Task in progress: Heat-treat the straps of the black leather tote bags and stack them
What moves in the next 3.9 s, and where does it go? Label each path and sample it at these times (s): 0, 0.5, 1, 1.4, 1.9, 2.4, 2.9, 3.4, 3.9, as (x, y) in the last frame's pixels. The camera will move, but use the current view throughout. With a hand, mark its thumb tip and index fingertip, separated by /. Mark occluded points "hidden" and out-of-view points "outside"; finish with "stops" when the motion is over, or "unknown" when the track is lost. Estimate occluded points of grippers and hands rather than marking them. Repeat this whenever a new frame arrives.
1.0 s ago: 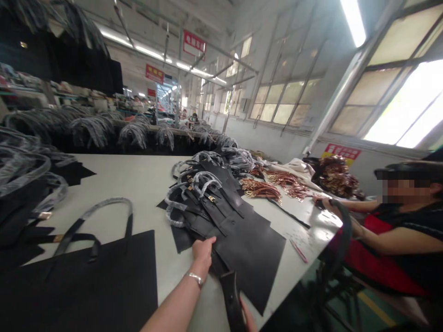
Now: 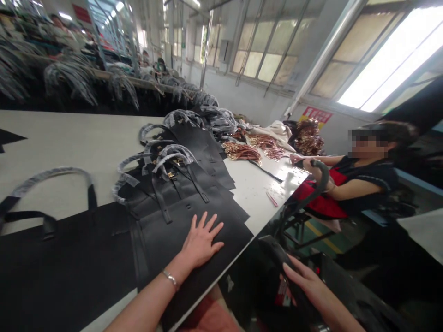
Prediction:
black heat blower nozzle with hose: (289, 275) (278, 260) (273, 247) (276, 258) (277, 259) (276, 248) (284, 264) (286, 269) (278, 266)
right hand: (280, 264)/(279, 254) (265, 240)/(262, 241) (264, 227)/(265, 233) (267, 243)/(267, 247) (266, 242)/(266, 248) (267, 233)/(266, 233) (278, 253)/(278, 250) (280, 255)/(279, 250) (269, 254)/(265, 248)

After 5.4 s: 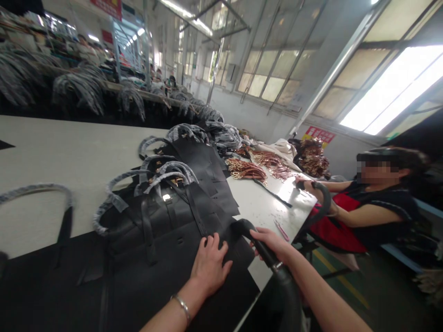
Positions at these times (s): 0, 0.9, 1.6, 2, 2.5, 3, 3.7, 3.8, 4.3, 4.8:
black heat blower nozzle with hose: (262, 246) (259, 234) (280, 276) (285, 302) (288, 296) (289, 301) (285, 318) (284, 318) (284, 298) (281, 302)
black leather tote panel with wrapped handle: (181, 286) (183, 277) (166, 309) outside outside outside outside stops
left hand: (230, 259)/(227, 242) (225, 233)/(215, 215) (222, 267)/(217, 242) (228, 265)/(230, 260) (238, 259)/(238, 262) (243, 262)/(243, 265) (211, 280)/(215, 277) (203, 293)/(208, 276) (206, 298)/(209, 280) (206, 298)/(209, 279)
right hand: (249, 230)/(249, 234) (248, 222)/(249, 227) (269, 258)/(267, 256) (272, 287)/(267, 285) (278, 282)/(272, 273) (286, 297)/(280, 282) (275, 305)/(267, 288) (273, 300)/(265, 291) (274, 285)/(269, 279) (267, 284)/(265, 287)

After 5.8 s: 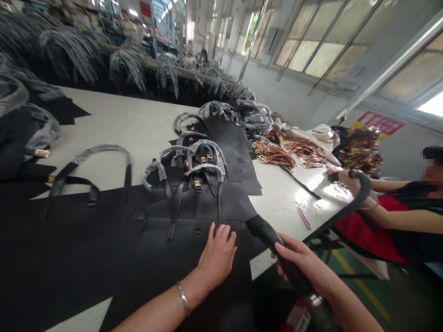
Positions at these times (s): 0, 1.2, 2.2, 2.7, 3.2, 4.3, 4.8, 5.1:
black heat blower nozzle with hose: (280, 254) (251, 259) (304, 295) (294, 276) (308, 292) (242, 246) (237, 246) (229, 268)
black leather tote panel with wrapped handle: (194, 277) (192, 290) (203, 235) (203, 238) (204, 239) (206, 285) (204, 290) (212, 287)
left hand: (234, 246)/(236, 234) (216, 270)/(218, 252) (220, 217)/(219, 208) (231, 238)/(230, 220) (231, 240)/(230, 222) (221, 288)/(223, 263) (207, 293)/(213, 270) (218, 298)/(222, 275)
right hand: (272, 243)/(267, 237) (238, 245)/(234, 239) (300, 289)/(292, 276) (288, 264)/(284, 261) (298, 271)/(295, 273) (229, 237)/(228, 228) (225, 236)/(226, 226) (217, 259)/(216, 246)

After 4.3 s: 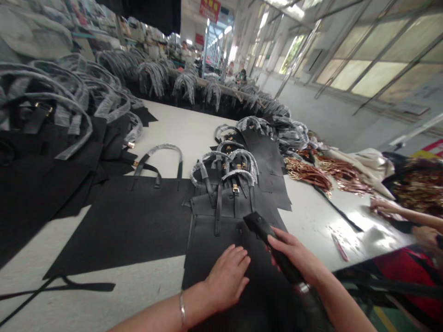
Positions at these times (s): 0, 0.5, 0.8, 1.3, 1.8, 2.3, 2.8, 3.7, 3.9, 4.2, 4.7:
black heat blower nozzle with hose: (276, 247) (271, 246) (263, 262) (236, 248) (224, 240) (273, 250) (268, 252) (292, 268) (285, 253) (289, 259) (287, 257)
black leather tote panel with wrapped handle: (237, 275) (236, 278) (243, 278) (246, 272) (244, 267) (242, 273) (240, 265) (244, 278) (245, 277) (246, 282) (246, 284)
left hand: (251, 282)/(252, 261) (239, 280)/(244, 264) (249, 289)/(252, 271) (252, 288)/(251, 271) (251, 285)/(254, 266) (214, 234)/(215, 218) (217, 234)/(215, 229) (212, 237)/(215, 236) (211, 237)/(216, 235) (212, 237)/(216, 235) (211, 241)/(216, 238)
right hand: (265, 235)/(261, 229) (261, 235)/(259, 227) (254, 250)/(250, 242) (225, 239)/(223, 238) (212, 231)/(212, 230) (270, 247)/(269, 235) (264, 240)/(262, 229) (281, 249)/(280, 252) (276, 240)/(275, 243) stops

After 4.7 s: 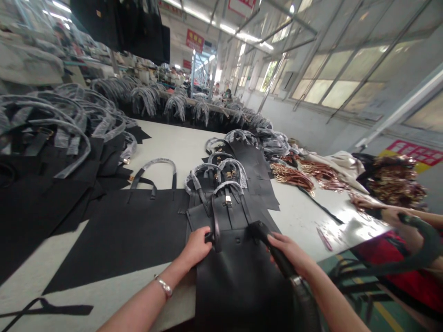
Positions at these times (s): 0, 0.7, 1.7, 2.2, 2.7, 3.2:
black heat blower nozzle with hose: (276, 249) (290, 261) (275, 253) (286, 255) (299, 245) (262, 268)
black leather tote panel with wrapped handle: (242, 280) (241, 275) (234, 263) (242, 253) (255, 280) (248, 285)
left hand: (208, 244)/(212, 240) (208, 247)/(220, 245) (220, 205)/(225, 209) (238, 224)/(233, 228) (229, 239)/(228, 241) (232, 238)/(233, 242)
right hand: (266, 236)/(267, 240) (280, 244)/(279, 249) (275, 251)/(273, 241) (283, 241)/(280, 236) (294, 233)/(292, 230) (259, 259)/(251, 246)

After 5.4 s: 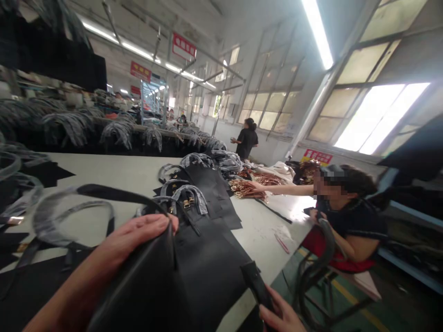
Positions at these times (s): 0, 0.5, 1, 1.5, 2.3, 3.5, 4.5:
black heat blower nozzle with hose: hidden (273, 290) (254, 294) (262, 298) (256, 302) (235, 307) (200, 314)
black leather tote panel with wrapped handle: (142, 286) (222, 326) outside outside outside outside outside
left hand: (174, 218)/(181, 229) (216, 295)/(217, 273) (210, 312)/(218, 286) (209, 303)/(214, 278) (211, 299)/(210, 277) outside/(207, 308) outside

